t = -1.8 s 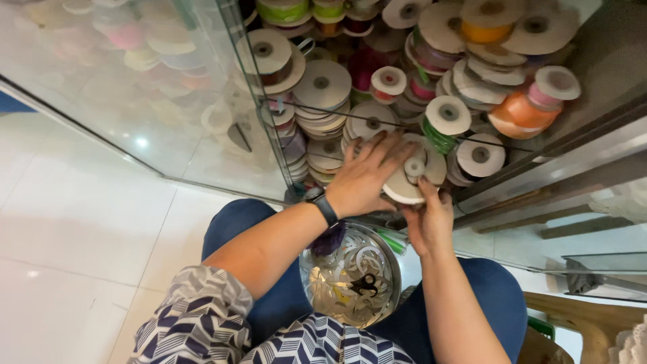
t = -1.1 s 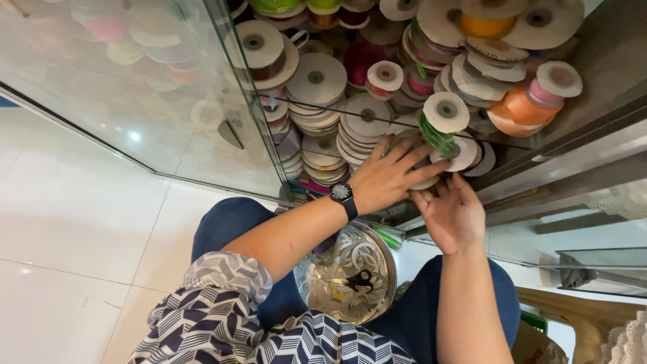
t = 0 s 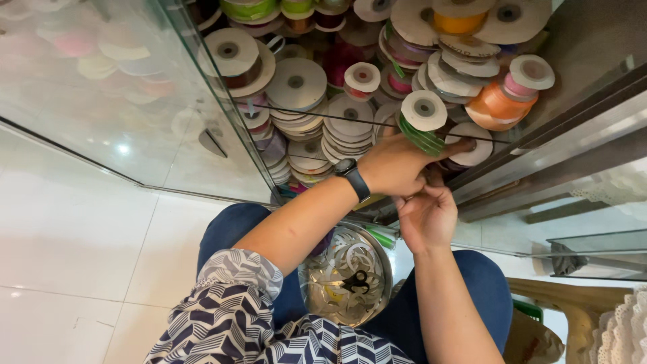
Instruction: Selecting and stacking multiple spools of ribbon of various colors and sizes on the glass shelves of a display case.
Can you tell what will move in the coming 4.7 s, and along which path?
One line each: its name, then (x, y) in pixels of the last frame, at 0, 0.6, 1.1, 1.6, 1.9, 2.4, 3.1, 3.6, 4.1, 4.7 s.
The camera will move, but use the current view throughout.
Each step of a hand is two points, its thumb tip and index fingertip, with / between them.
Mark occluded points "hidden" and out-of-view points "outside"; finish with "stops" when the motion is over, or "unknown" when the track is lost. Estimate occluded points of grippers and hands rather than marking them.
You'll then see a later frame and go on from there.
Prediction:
small white spool of dark ribbon: (468, 145) (461, 151) (465, 148) (469, 141) (469, 141) (468, 145) (453, 155) (463, 135) (446, 138) (464, 145)
left hand: (424, 185)/(472, 145) (448, 159)/(429, 149) (455, 172)/(438, 147) (460, 158)/(454, 151) (475, 160)/(480, 147) (465, 168)/(475, 144) (445, 167)/(425, 159) (463, 164)/(446, 145) (437, 155)/(425, 134) (459, 142)/(459, 132)
right hand: (429, 192)/(432, 173) (417, 199)/(419, 179) (391, 205)/(398, 184) (406, 199)/(426, 182) (413, 191)/(442, 174) (417, 194)/(446, 172) (386, 204)/(407, 185) (420, 193)/(456, 167) (429, 190)/(456, 162) (424, 197)/(460, 170)

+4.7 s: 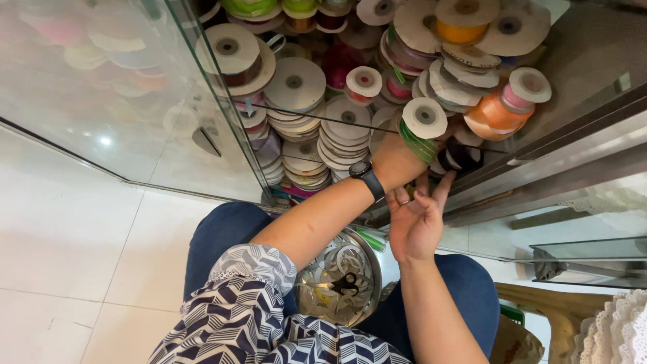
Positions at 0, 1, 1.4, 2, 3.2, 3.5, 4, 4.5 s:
left hand: (455, 150)/(456, 140) (451, 137)/(438, 128) (444, 135)/(434, 121) (396, 178)/(394, 166) (368, 193)/(392, 199) (338, 155)/(375, 150) (109, 29)/(111, 5) (171, 53)/(184, 35)
right hand: (418, 202)/(453, 176) (425, 195)/(463, 171) (418, 200)/(456, 173) (400, 206)/(406, 184) (363, 206)/(377, 190) (316, 156)/(326, 117) (198, 112)/(186, 42) (258, 91)/(259, 75)

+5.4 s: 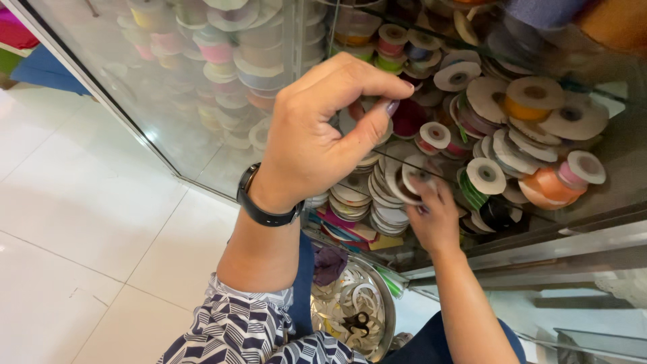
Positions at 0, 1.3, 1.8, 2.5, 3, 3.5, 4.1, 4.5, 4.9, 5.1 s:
white spool of brown ribbon: (417, 178) hidden (455, 198) (458, 194) (456, 192) (466, 204) (464, 240) stops
left hand: (389, 105)/(406, 103) (391, 99)/(409, 98) (399, 106)/(416, 106) (388, 222)/(404, 219) (405, 178)/(402, 180) (411, 197)/(418, 192) (451, 242)/(457, 229) (454, 256)/(448, 244) (451, 262)/(437, 235) (457, 259)/(444, 246)
right hand: (411, 205)/(410, 187) (390, 168)/(395, 145) (436, 207)/(449, 194) (434, 207)/(452, 180) (436, 210)/(435, 190) (370, 253)/(366, 247) (405, 259)/(414, 249) (399, 267)/(413, 250) (396, 276)/(409, 257) (390, 274)/(409, 256)

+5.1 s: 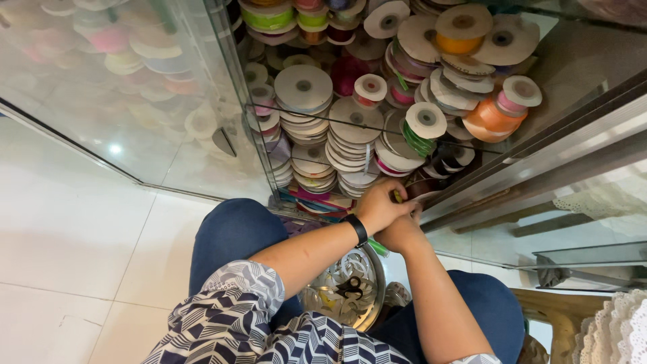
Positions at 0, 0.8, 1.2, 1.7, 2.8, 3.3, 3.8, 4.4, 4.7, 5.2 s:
spool of golden yellow ribbon: (462, 30) (462, 30) (462, 30) (462, 30) (477, 25) (379, 49) (294, 69) (294, 69) (294, 64) (295, 55)
loose cardboard spool disc: (422, 37) (422, 37) (422, 37) (422, 37) (422, 37) (422, 37) (422, 37) (388, 23) (368, 14) (328, 44)
left hand: (422, 208)/(409, 199) (411, 162)/(419, 153) (420, 147)/(414, 152) (420, 175)/(416, 168) (509, 43)/(476, 34) (349, 66)/(345, 49) (379, 74)/(397, 53) (412, 29)/(413, 43) (350, 41)/(363, 27) (309, 78)/(322, 61)
right hand: (366, 236)/(383, 215) (365, 240)/(365, 212) (384, 211)/(382, 191) (382, 206)/(383, 198) (364, 205)/(356, 197) (363, 205)/(355, 196) (349, 210)/(341, 203) (357, 207)/(347, 201) (357, 208)/(347, 201) (347, 176)/(341, 168)

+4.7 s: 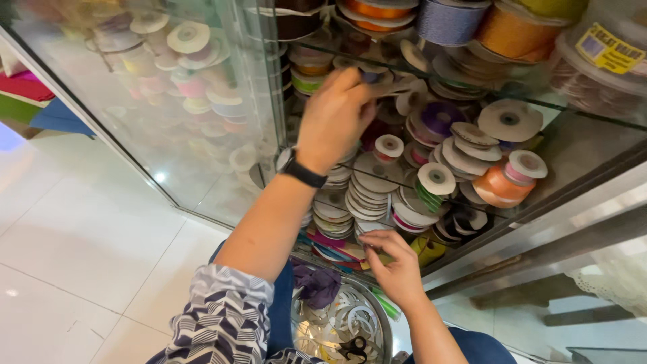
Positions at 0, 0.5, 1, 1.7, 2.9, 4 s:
spool of golden yellow ribbon: (328, 121) (331, 114) (334, 108) (307, 115) (287, 118) (287, 118)
loose cardboard spool disc: (392, 89) (350, 108) (335, 139) hidden hidden hidden
left hand: (375, 107)/(387, 98) (336, 131)/(349, 120) (327, 166)/(337, 156) (365, 193)/(361, 207) (363, 160)/(370, 152) (358, 151)/(361, 145)
right hand: (368, 254)/(360, 246) (362, 220)/(357, 212) (351, 122)/(344, 113) (322, 129)/(319, 116) (405, 142)/(447, 112) (424, 127)/(421, 112)

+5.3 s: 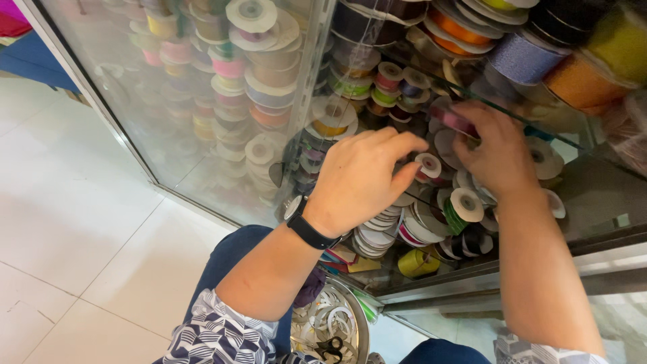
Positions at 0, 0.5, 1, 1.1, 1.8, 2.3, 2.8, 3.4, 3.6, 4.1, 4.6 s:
spool of golden yellow ribbon: (332, 116) (332, 116) (353, 145) (359, 153) (386, 189) (449, 225) (437, 211) (345, 98) (329, 93) (332, 99) (332, 99)
purple ribbon roll stacked with pink spool: (457, 121) (435, 143) (437, 120) (439, 105) (428, 120) (356, 110) (337, 107) (335, 116) (334, 119) (333, 126) (333, 126)
left hand: (416, 169)/(420, 161) (418, 155)/(456, 131) (420, 160)/(422, 130) (403, 152)/(399, 127) (409, 156)/(403, 121) (378, 123)/(381, 124) (366, 139)/(368, 134) (341, 121)/(350, 119) (366, 126)/(378, 125) (434, 140)/(451, 132) (457, 176)/(460, 148)
right hand: (462, 143)/(453, 117) (454, 139)/(448, 155) (403, 130)/(390, 108) (397, 133)/(393, 106) (368, 207)/(407, 174) (426, 251)/(471, 232) (421, 237)/(447, 229) (342, 123)/(353, 98) (322, 130)/(330, 119) (426, 214)/(426, 216) (454, 217)/(456, 216)

